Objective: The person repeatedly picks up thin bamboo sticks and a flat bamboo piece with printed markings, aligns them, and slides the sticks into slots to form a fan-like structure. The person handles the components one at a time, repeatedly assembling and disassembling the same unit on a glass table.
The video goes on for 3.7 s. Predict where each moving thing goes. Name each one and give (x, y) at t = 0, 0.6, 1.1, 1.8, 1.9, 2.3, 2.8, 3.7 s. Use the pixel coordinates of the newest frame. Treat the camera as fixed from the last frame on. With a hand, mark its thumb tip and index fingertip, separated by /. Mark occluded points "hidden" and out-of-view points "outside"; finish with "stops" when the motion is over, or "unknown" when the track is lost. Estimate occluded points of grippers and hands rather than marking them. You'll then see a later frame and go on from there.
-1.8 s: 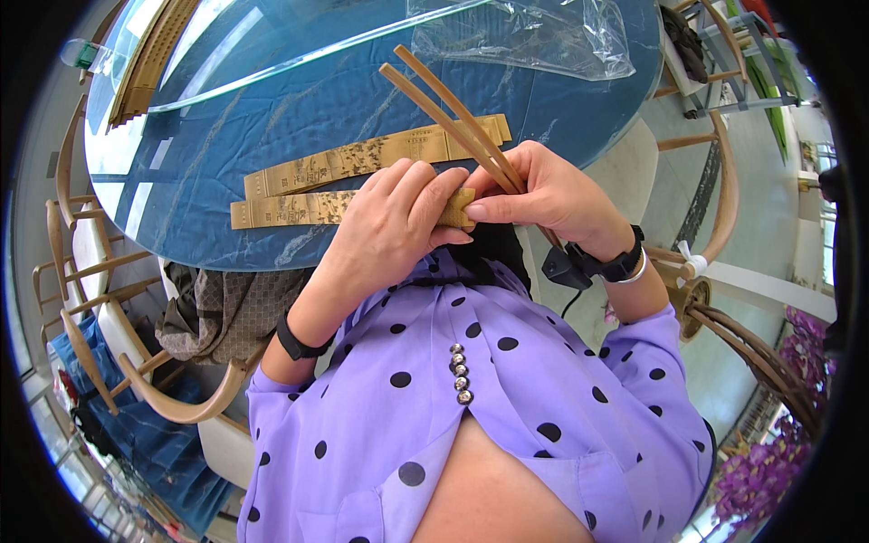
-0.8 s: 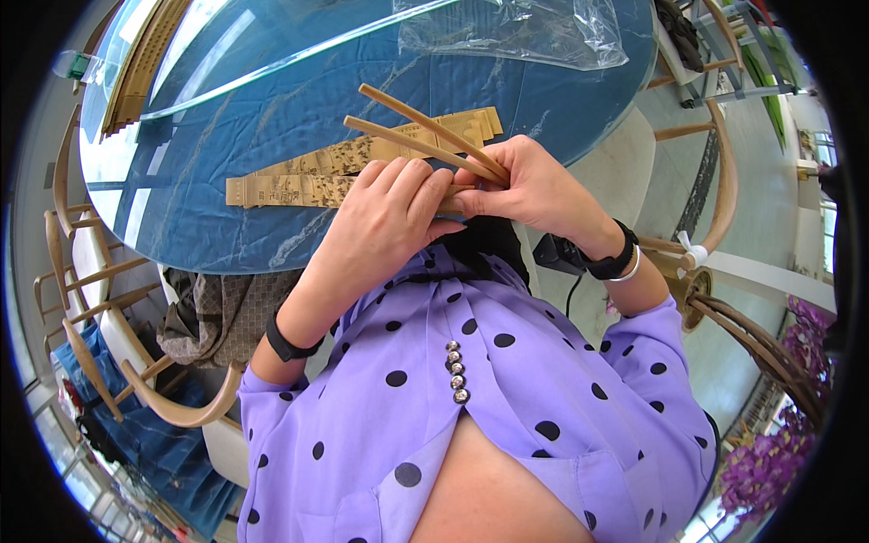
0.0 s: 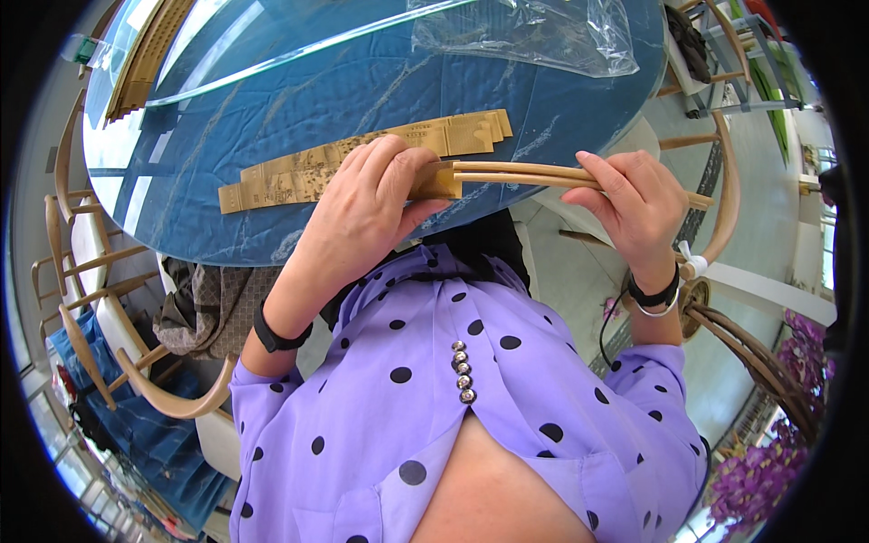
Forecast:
pair of bamboo chopsticks: (577, 178) (539, 176) (498, 183) (485, 190) (484, 191) (479, 192) (443, 194) (437, 195)
gold printed paper chopstick sleeve: (326, 187) (319, 168) (289, 157) (292, 141) (294, 143) (296, 140) (252, 149) (260, 148)
left hand: (436, 204)/(430, 154) (409, 182)/(373, 140) (363, 173)/(390, 190) (365, 152)/(399, 164) (366, 154)/(402, 157) (369, 153)/(408, 148) (291, 157)/(335, 145) (316, 164)/(362, 151)
right hand: (562, 191)/(584, 158) (523, 194)/(545, 163) (484, 199)/(504, 165) (470, 204)/(490, 171) (467, 203)/(486, 170) (460, 205)/(476, 171) (532, 249)/(540, 212) (516, 251)/(531, 227)

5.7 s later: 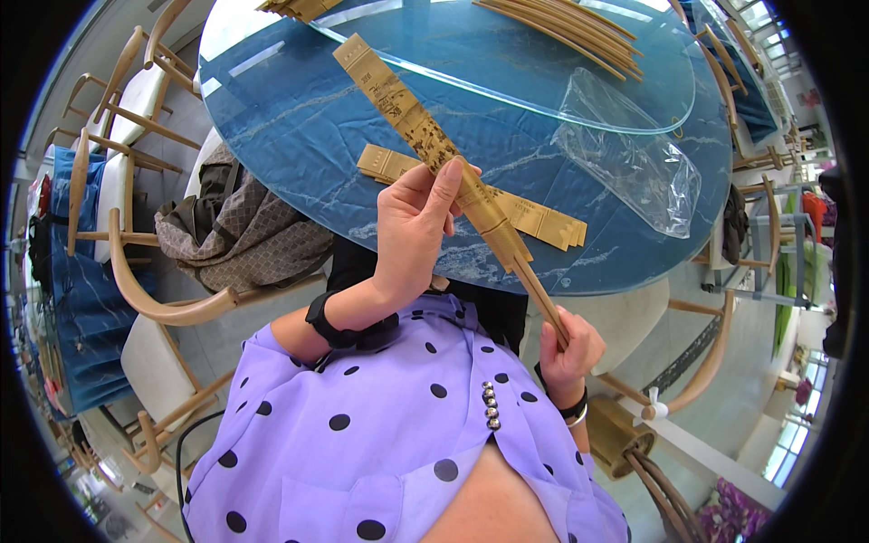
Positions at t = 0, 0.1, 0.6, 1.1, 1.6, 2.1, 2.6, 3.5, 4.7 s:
pair of bamboo chopsticks: (521, 267) (522, 267) (526, 279) (538, 292) (547, 304) hidden hidden hidden hidden
gold printed paper chopstick sleeve: (433, 149) (432, 149) (438, 157) (447, 169) (451, 177) (461, 186) (462, 197) (453, 185) (437, 188)
left hand: (456, 165)/(476, 176) (457, 167)/(477, 179) (454, 164)/(473, 174) (453, 159)/(473, 166) (438, 153)/(466, 159) (448, 161)/(474, 169) (446, 166)/(470, 175) (429, 148)/(456, 154) (405, 139)/(441, 153)
right hand: (540, 318)/(560, 310) (539, 318)/(560, 309) (538, 317)/(559, 310) (538, 314)/(558, 306) (534, 310)/(555, 299) (531, 311)/(562, 292) (521, 314)/(575, 280) (537, 305)/(549, 304) (512, 307)/(525, 297)

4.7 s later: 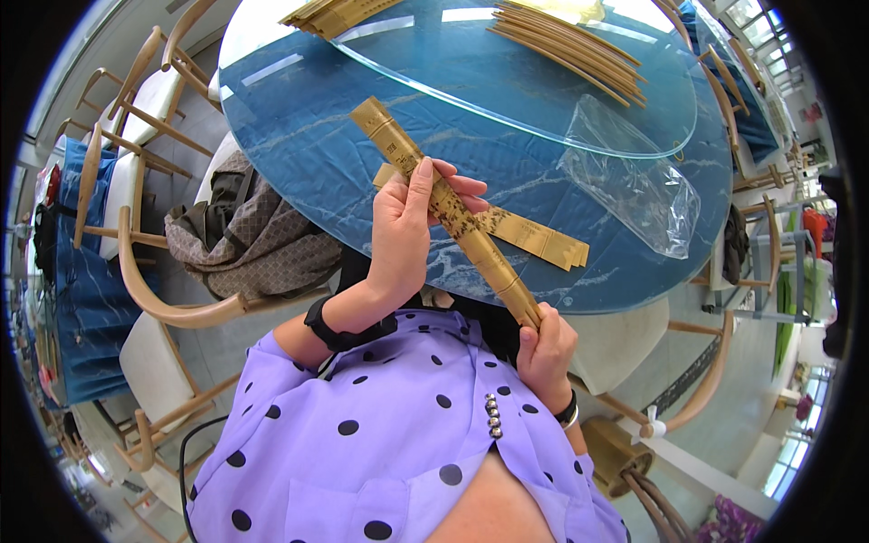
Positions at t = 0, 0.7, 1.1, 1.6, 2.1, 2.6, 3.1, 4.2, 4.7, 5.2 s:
gold printed paper chopstick sleeve: (449, 208) (447, 202) (456, 219) (469, 227) (470, 227) (471, 216) outside hidden hidden hidden
pair of bamboo chopsticks: hidden hidden hidden hidden hidden hidden hidden (570, 68) (568, 90) (537, 245)
left hand: (422, 160)/(454, 174) (429, 168)/(463, 171) (453, 174)/(479, 174) (475, 184)/(499, 185) (476, 186)/(499, 184) (481, 186)/(501, 186) outside (399, 125)/(387, 74) (429, 200)/(415, 151) (400, 164)/(459, 139)
right hand: (517, 323)/(529, 314) (488, 323)/(516, 328) (474, 340)/(500, 320) (476, 341)/(483, 330) (482, 336)/(486, 330) (472, 336)/(480, 329) (493, 312)/(513, 306) (576, 78)/(587, 72) (590, 102)/(594, 94) (553, 259)/(556, 234)

